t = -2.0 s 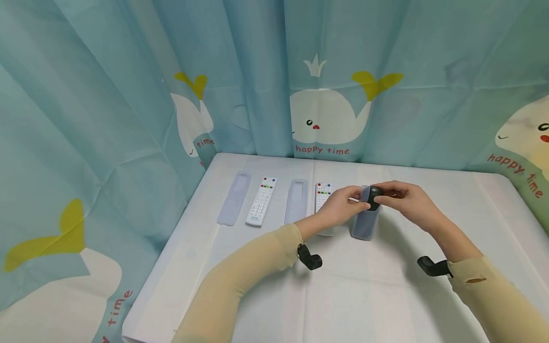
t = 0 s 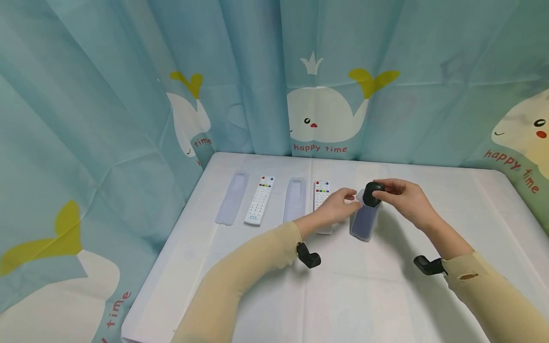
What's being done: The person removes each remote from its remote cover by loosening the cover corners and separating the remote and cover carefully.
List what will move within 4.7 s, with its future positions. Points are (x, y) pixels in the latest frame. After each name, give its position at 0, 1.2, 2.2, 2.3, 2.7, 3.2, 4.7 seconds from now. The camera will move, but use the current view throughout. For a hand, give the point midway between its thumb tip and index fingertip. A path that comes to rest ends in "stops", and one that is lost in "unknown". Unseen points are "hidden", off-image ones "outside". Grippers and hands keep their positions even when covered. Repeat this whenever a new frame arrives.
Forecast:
left hand: (360, 198) (378, 218) (361, 198) (358, 204) (355, 208) (381, 210) (363, 207)
right hand: (375, 188) (379, 183) (378, 187) (379, 188) (379, 187) (380, 185) (381, 177)

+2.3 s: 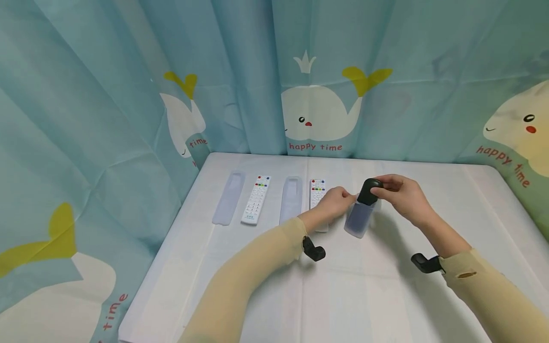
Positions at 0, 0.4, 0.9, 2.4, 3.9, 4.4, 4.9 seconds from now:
black remote control: (364, 205) (364, 205) (368, 201) (364, 198) (366, 195) (365, 196) (368, 191)
left hand: (353, 202) (350, 206) (376, 207) (358, 204) (362, 215) stops
right hand: (373, 185) (374, 184) (375, 182) (375, 174) (373, 175) (368, 175) (374, 170)

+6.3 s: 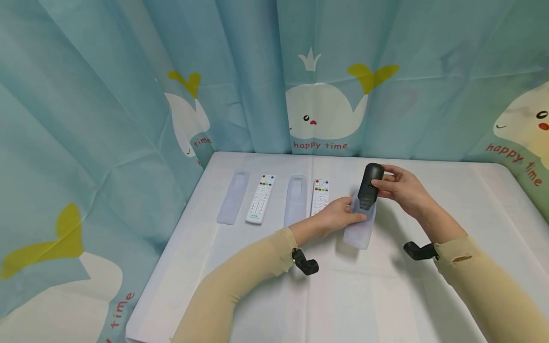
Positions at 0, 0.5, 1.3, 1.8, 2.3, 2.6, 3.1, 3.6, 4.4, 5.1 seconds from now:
black remote control: (370, 188) (370, 187) (375, 185) (378, 186) (399, 174) (398, 178) (393, 177) (394, 181) (390, 201) (390, 210)
left hand: (365, 214) (364, 215) (363, 219) (364, 223) (360, 227) (361, 226) (360, 224) stops
right hand: (377, 173) (378, 174) (384, 171) (387, 171) (407, 164) (403, 170) (400, 172) (398, 184) (398, 208) (402, 215)

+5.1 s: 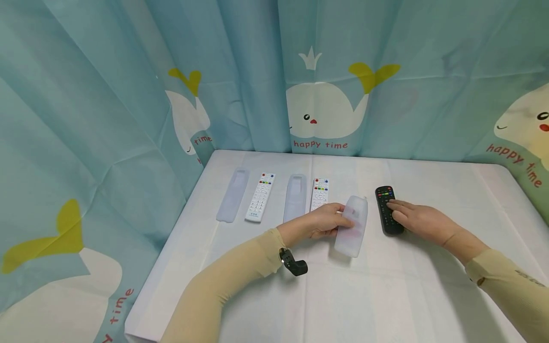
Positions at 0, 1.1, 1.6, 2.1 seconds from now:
translucent silicone remote cover: (352, 227) (353, 218) (356, 207) (361, 209)
left hand: (355, 221) (353, 212) (354, 201) (358, 203)

